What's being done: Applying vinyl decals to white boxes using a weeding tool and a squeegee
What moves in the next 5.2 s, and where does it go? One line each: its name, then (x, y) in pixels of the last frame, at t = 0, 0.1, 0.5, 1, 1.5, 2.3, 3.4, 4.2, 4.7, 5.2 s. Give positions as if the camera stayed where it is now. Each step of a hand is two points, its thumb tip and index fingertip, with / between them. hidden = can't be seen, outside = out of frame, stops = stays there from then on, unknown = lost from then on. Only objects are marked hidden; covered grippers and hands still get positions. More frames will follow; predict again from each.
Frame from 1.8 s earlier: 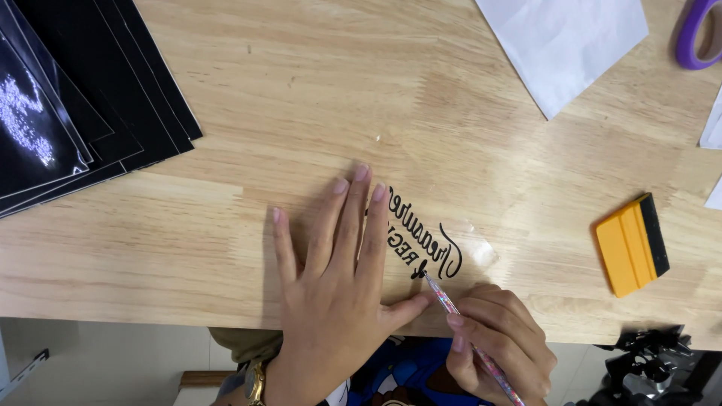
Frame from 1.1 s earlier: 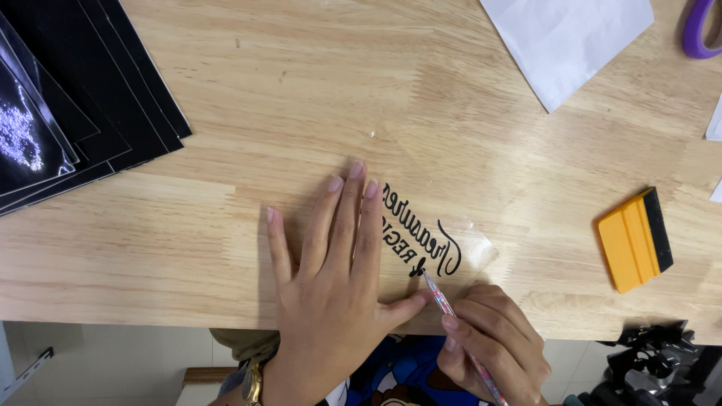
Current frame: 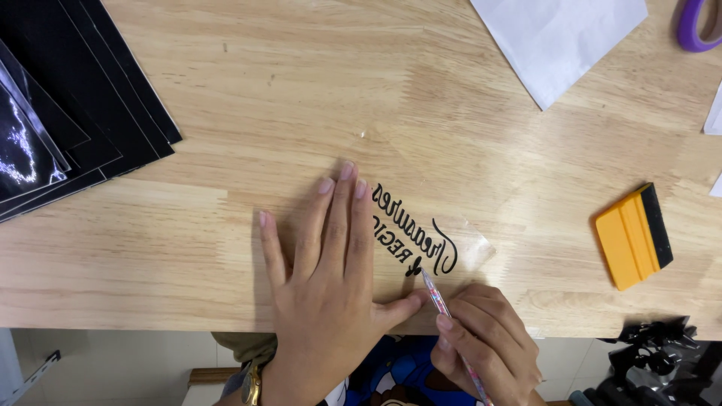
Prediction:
colorful glitter weeding pen: (460, 343) (459, 342) (458, 341) (459, 340) (456, 340) (456, 340) (463, 341) (462, 340) (462, 344) (474, 282)
right hand: (437, 333)/(443, 319) (436, 330)/(440, 319) (436, 331)/(439, 319) (437, 329)/(442, 317) (436, 327)/(437, 316) (440, 324)/(441, 315) (446, 327)/(446, 317) (442, 324)/(444, 314) (442, 329)/(444, 319) (426, 270)/(443, 287)

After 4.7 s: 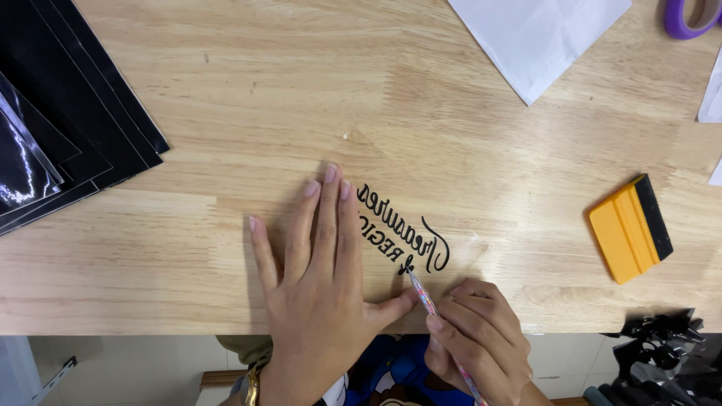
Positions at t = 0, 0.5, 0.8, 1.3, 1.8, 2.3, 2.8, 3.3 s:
colorful glitter weeding pen: (450, 344) (460, 282) (447, 283) (446, 293) (713, 357) outside outside (721, 404)
left hand: (423, 280)/(346, 186) (426, 279)/(343, 188) (415, 281)/(340, 188) (425, 285)/(336, 190) (429, 319)/(360, 199) (453, 299)/(383, 197) (438, 305)/(377, 193) (361, 274)/(352, 223)
right hand: (430, 330)/(432, 320) (413, 271)/(428, 288) (409, 268)/(417, 292) (424, 276)/(430, 316) (657, 307)/(694, 368) outside outside (702, 363)/(715, 396)

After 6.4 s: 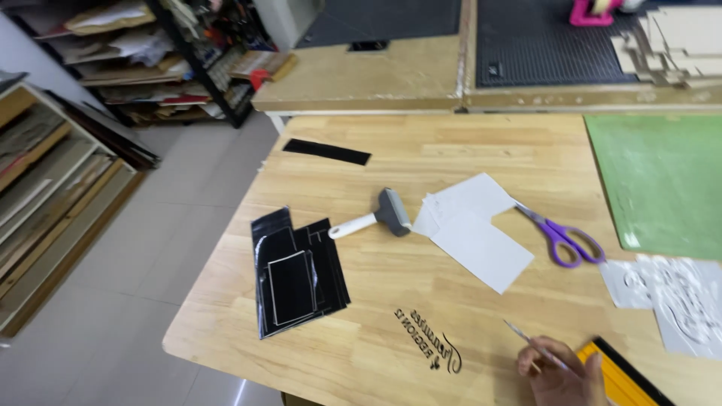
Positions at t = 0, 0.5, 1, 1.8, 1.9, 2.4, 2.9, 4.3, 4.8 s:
colorful glitter weeding pen: (547, 353) (562, 362) (544, 387) (443, 373) (443, 373) (443, 375) (443, 375) outside outside
right hand: (597, 354)/(537, 343) (620, 371)/(554, 366) (530, 376)/(518, 357) (436, 372)/(439, 365) (436, 373)/(438, 364) (435, 375)/(438, 368) (435, 376)/(439, 368) outside outside

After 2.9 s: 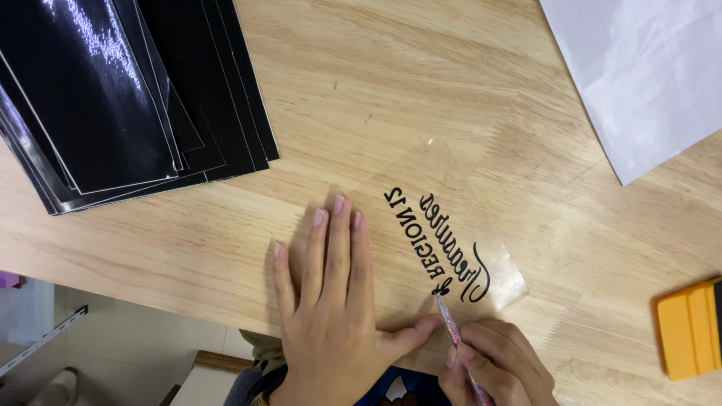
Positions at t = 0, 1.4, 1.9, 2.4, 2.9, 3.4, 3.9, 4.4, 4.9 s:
colorful glitter weeding pen: (468, 361) outside outside outside outside (479, 367) (476, 363) (480, 368) (486, 375)
clear decal sheet with black lettering: (437, 242) (437, 242) (437, 242) (437, 242) (437, 242) (437, 242) (437, 242) (434, 236) (424, 269)
right hand: (448, 349)/(462, 345) outside outside outside (493, 385)/(517, 403) (456, 345)/(477, 363) (454, 342)/(473, 361) (463, 350)/(480, 364) (466, 365)/(481, 369)

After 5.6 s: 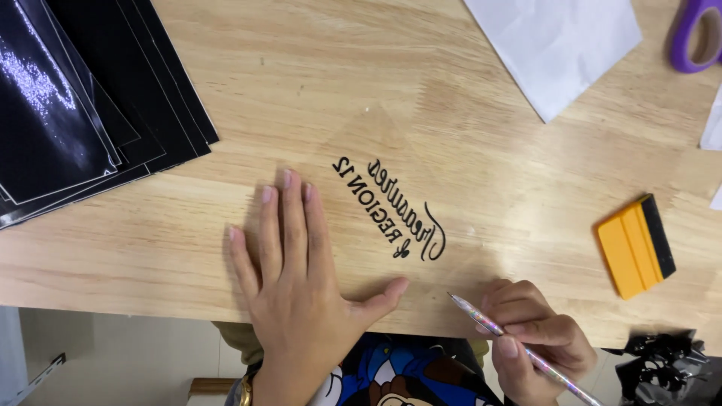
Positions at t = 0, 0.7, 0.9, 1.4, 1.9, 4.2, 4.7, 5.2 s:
colorful glitter weeding pen: (525, 351) (455, 321) (452, 318) (443, 322) (442, 320) outside outside outside
right hand: (503, 338)/(512, 337) (429, 308)/(443, 302) (425, 306)/(439, 298) (420, 300)/(430, 303) (420, 303)/(431, 304) outside/(718, 385) outside outside

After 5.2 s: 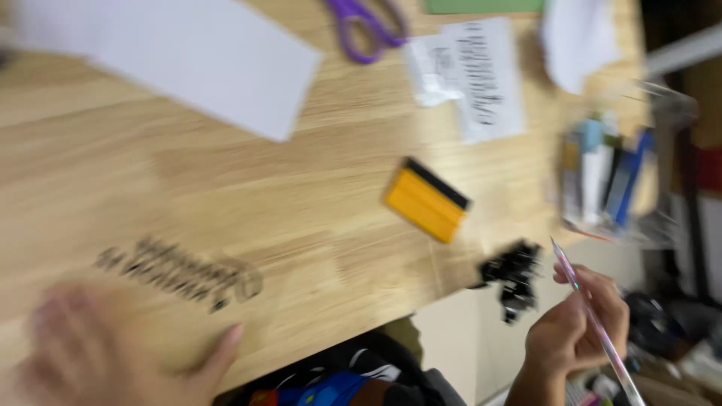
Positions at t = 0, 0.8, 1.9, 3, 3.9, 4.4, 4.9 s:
colorful glitter weeding pen: (596, 323) (240, 327) (230, 328) (283, 307) (250, 319) (259, 317) (256, 318)
left hand: (238, 326)/(73, 289) (213, 313)/(59, 288) (210, 312)/(65, 284) (211, 312)/(64, 284) (216, 315)/(67, 286) stops
right hand: (569, 298)/(572, 281) (221, 307)/(219, 305) (215, 309)/(209, 303) (263, 293)/(270, 283) (222, 304)/(230, 296) (232, 299)/(238, 291) (229, 302)/(236, 296)

